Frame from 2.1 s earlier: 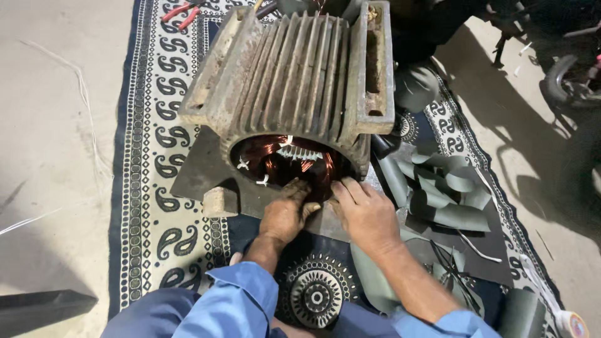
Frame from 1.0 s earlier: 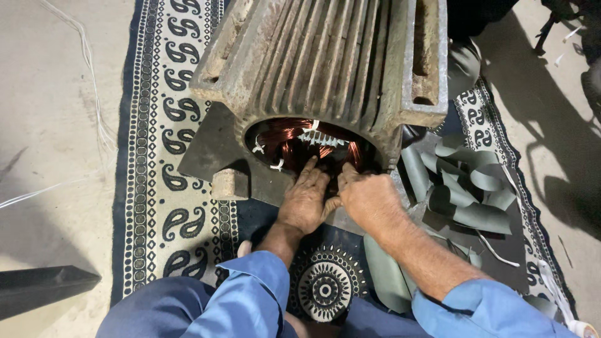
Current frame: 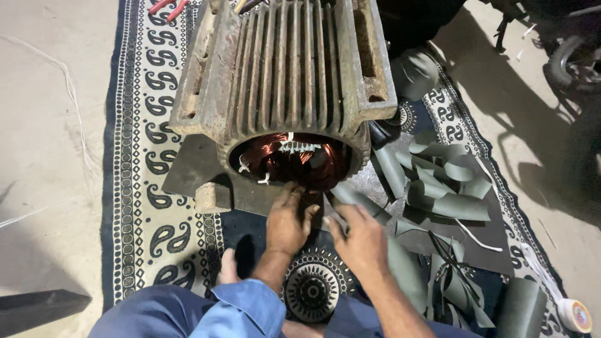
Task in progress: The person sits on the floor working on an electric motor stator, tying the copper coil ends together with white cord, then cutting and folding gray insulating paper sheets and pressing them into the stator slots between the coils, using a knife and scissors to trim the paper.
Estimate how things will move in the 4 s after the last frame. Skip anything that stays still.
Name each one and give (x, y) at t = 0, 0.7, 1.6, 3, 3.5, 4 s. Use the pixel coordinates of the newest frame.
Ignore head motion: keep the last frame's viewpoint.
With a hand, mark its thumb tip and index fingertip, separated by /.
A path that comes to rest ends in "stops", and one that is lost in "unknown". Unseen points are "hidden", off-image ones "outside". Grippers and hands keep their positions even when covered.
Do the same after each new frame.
left hand: (316, 205)/(302, 186) (316, 198)/(303, 179) (320, 186)/(307, 181) unknown
right hand: (331, 221)/(338, 208) (328, 181)/(377, 133) (338, 167)/(369, 154) outside outside (544, 335)/(566, 337)

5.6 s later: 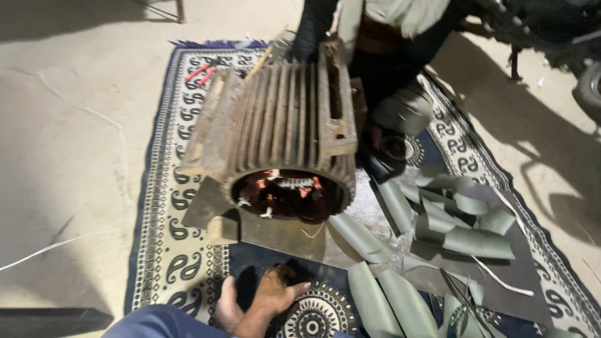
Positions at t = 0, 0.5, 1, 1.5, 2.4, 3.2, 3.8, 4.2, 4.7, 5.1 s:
roll of white binding tape with colorful label: hidden (342, 289) (351, 292) (425, 261) (362, 291) (332, 305) stops
left hand: (310, 285)/(293, 272) (286, 241)/(311, 253) (353, 331)/(358, 291) (331, 290)/(319, 265) (262, 251)/(263, 252) (328, 323)/(326, 303) outside (324, 310)/(322, 289) (342, 222)/(324, 198) (339, 224)/(337, 213)
right hand: (531, 314)/(545, 285) (332, 325)/(322, 270) (357, 301)/(346, 262) (435, 250)/(426, 231) (351, 307)/(354, 273) (341, 265)/(327, 270) (342, 273)/(339, 266) (380, 248)/(378, 250) (396, 250)/(393, 248) (377, 248)/(372, 246)

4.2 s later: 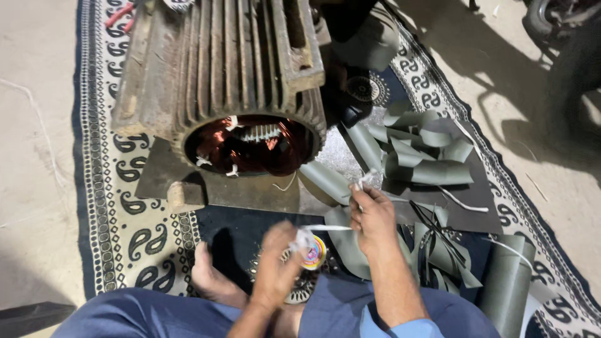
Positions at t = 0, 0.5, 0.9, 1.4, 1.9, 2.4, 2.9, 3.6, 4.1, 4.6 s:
left hand: (302, 254)/(298, 235) (311, 167)/(290, 145) (309, 169)/(306, 158) (277, 166)/(286, 168) (274, 177)/(281, 174) (277, 202)/(277, 202) (270, 166)/(279, 156) (287, 167)/(296, 162) (278, 167)/(286, 164) (281, 177)/(287, 170)
right hand: (352, 187)/(350, 190) (367, 188)/(364, 186) (349, 188)/(344, 187) (313, 171)/(309, 171) (304, 172)/(299, 176) (296, 202)/(283, 181) (302, 176)/(295, 180) (305, 172)/(299, 184) stops

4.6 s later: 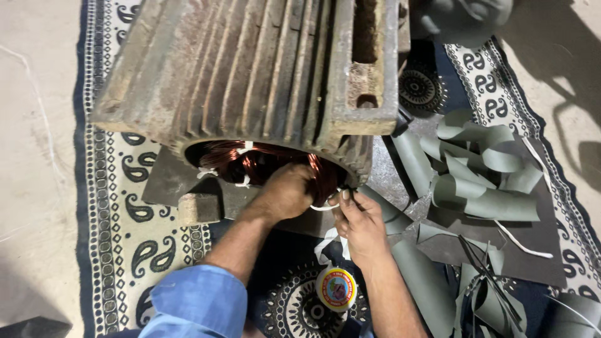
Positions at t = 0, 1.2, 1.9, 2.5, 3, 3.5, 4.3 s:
left hand: (311, 191)/(319, 183) (293, 189)/(303, 199) (274, 193)/(286, 202) (284, 187)/(297, 194) (287, 187)/(298, 194) (293, 185)/(305, 197) (292, 186)/(305, 196)
right hand: (343, 194)/(333, 204) (380, 191)/(370, 188) (394, 197)/(377, 189) (340, 201)/(333, 211) (328, 204)/(335, 207) (332, 210)/(340, 193) (330, 219)/(324, 194)

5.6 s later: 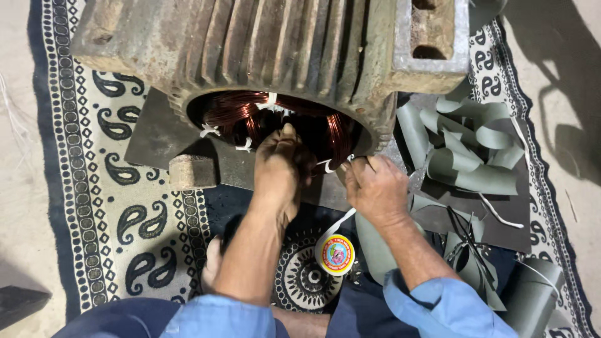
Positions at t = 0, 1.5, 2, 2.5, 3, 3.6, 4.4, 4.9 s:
left hand: (286, 126)/(296, 147) (311, 190)/(321, 173) (315, 189)/(325, 181) (317, 194)/(323, 190) (321, 184)/(316, 187) (319, 183)/(324, 177) (318, 197)/(326, 189) (283, 170)/(283, 171)
right hand: (348, 171)/(355, 169) (324, 211)/(324, 211) (332, 256)/(342, 242) (336, 180)/(338, 181) (331, 183)/(328, 187) (338, 174)/(330, 162) (334, 193)/(345, 174) (351, 167)/(357, 163)

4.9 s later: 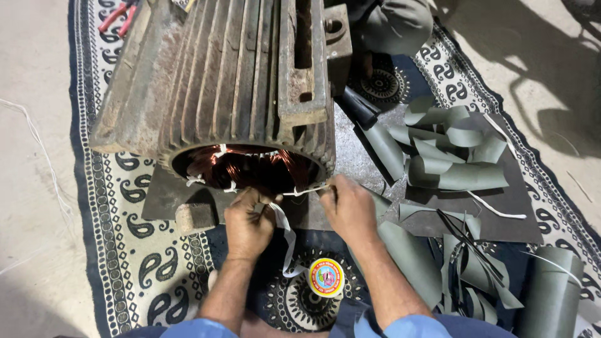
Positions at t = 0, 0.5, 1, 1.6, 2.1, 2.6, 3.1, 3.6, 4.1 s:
left hand: (267, 205)/(265, 205) (284, 196)/(289, 195) (280, 191)/(287, 208) (306, 206)/(298, 220) (304, 217)/(292, 217) (300, 242)/(309, 223) (299, 212)/(305, 206) (291, 211)/(293, 189) (294, 211)/(291, 186)
right hand: (328, 191)/(333, 186) (325, 201)/(321, 198) (328, 198)/(324, 195) (319, 192)/(314, 190) (318, 201)/(314, 199) (330, 206)/(323, 200) (323, 211)/(318, 209) (307, 219)/(305, 210) (308, 220)/(303, 210)

